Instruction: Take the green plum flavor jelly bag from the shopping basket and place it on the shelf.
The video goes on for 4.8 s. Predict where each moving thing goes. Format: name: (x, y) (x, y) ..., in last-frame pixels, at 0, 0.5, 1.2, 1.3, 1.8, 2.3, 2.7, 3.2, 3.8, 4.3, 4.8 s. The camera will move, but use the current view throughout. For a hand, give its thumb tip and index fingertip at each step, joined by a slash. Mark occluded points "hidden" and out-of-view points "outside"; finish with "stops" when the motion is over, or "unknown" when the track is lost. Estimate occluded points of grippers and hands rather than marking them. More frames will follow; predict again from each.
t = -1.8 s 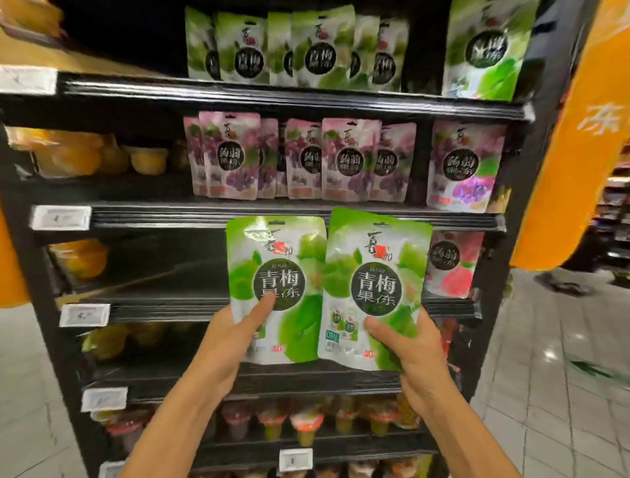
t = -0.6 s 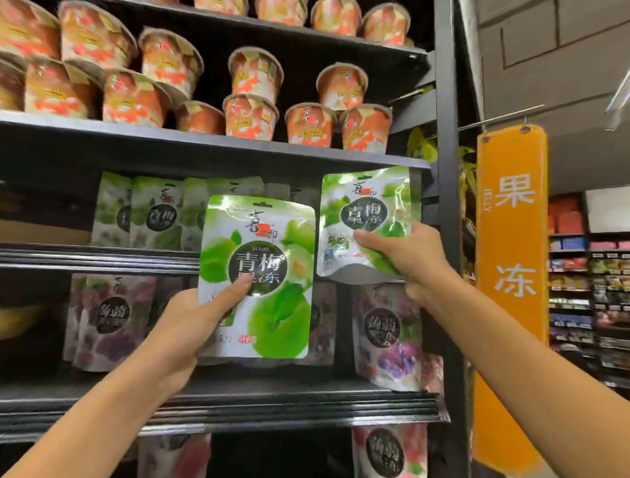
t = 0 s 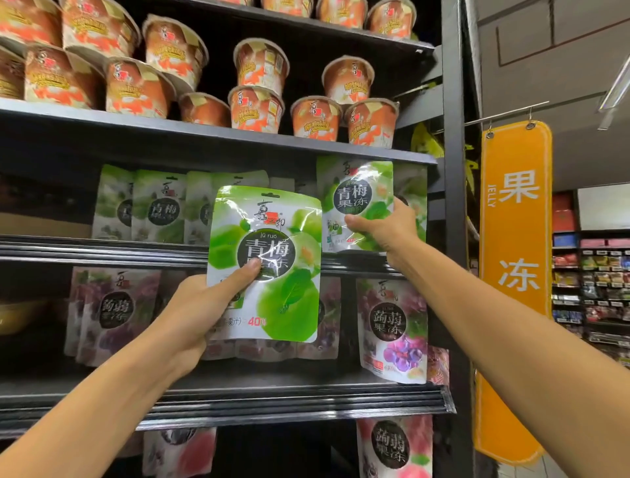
green plum jelly bag: (354, 202) (358, 205) (362, 208) (365, 207) (372, 196) stops
green plum jelly bag: (265, 262) (277, 270) (295, 240) (299, 231) (317, 209) (314, 202) (319, 207) (311, 189) stops
left hand: (259, 265)/(267, 275) (272, 271)/(279, 286) (293, 239)/(294, 252) (296, 232)/(295, 245) (300, 193)/(278, 214) (313, 251)/(314, 230) (312, 257)/(315, 234) (310, 259)/(314, 243) (203, 447)/(224, 459) outside unknown
right hand: (341, 220)/(369, 204) (362, 235)/(388, 225) (364, 239)/(394, 239) (367, 237)/(396, 230) (319, 216)/(330, 213) (316, 214)/(341, 201) (345, 234)/(352, 224) (348, 233)/(352, 226) (268, 401)/(265, 398) outside unknown

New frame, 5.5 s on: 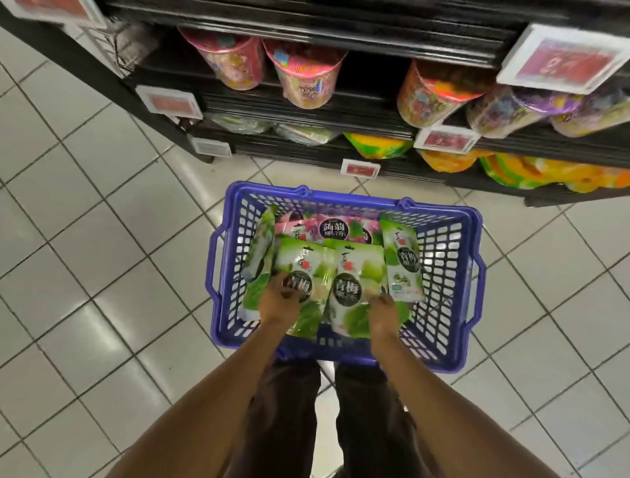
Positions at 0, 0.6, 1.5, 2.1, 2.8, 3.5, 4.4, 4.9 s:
green plum jelly bag: (354, 288) (366, 294) hidden hidden hidden hidden hidden hidden
green plum jelly bag: (301, 286) (318, 292) hidden hidden hidden hidden hidden hidden
left hand: (297, 294)/(288, 276) (327, 305)/(308, 302) unknown
right hand: (369, 296)/(367, 296) (365, 311)/(370, 309) unknown

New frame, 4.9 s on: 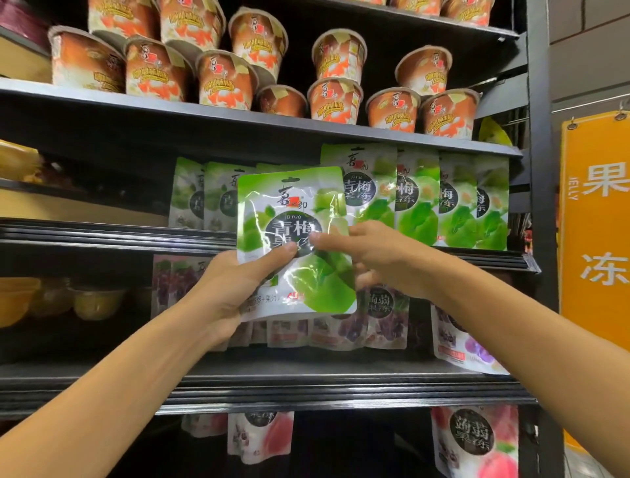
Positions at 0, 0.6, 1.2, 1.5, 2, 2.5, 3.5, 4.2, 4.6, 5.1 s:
green plum jelly bag: (295, 242) (321, 187) (313, 188) (312, 188) (302, 172) stops
left hand: (297, 251)/(297, 253) (299, 206)/(304, 196) (310, 234)/(313, 222) (310, 232)/(313, 225) (245, 315)/(266, 330) outside unknown
right hand: (308, 237)/(316, 254) (318, 184)/(336, 194) (345, 206)/(350, 198) (344, 212)/(350, 203) (326, 262)/(325, 256) outside unknown

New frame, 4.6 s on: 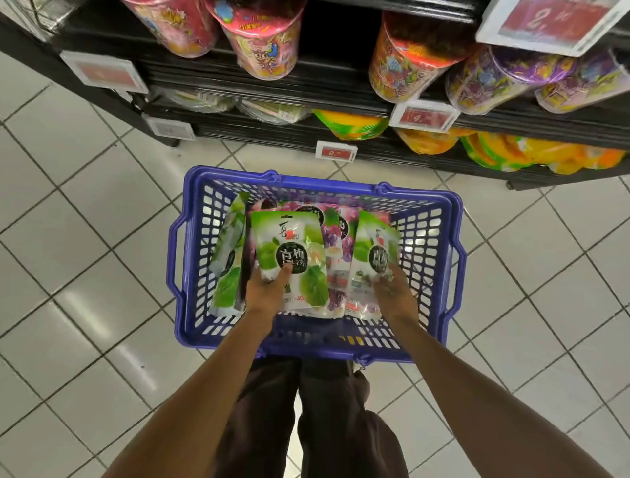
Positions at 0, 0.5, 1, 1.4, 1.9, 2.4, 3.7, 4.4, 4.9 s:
green plum jelly bag: (374, 258) (364, 275) (502, 243) hidden hidden hidden hidden hidden hidden
green plum jelly bag: (289, 260) (300, 267) (190, 186) hidden hidden hidden hidden hidden hidden
left hand: (288, 264)/(281, 261) (295, 275)/(288, 275) (175, 241)/(204, 205) unknown
right hand: (374, 276)/(387, 262) (353, 282)/(366, 285) (570, 311)/(486, 240) unknown

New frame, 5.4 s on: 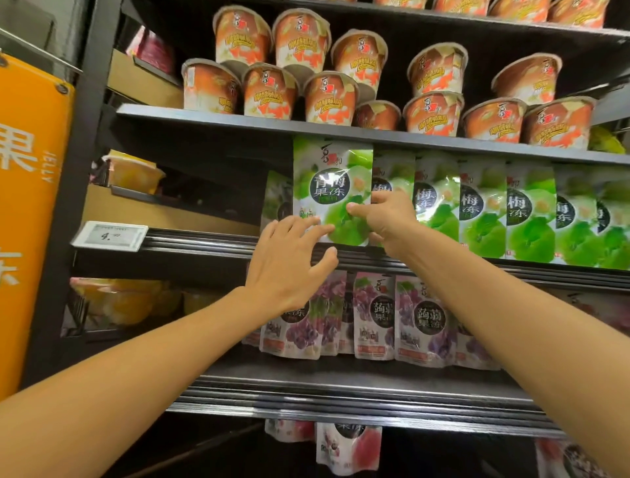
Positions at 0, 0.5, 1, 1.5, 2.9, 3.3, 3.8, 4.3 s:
left hand: (332, 246)/(331, 224) (334, 250)/(335, 226) (315, 267)/(323, 268) (277, 417)/(299, 440) unknown
right hand: (344, 206)/(355, 210) (362, 212)/(374, 196) (364, 230)/(367, 217) (349, 396)/(338, 389) unknown

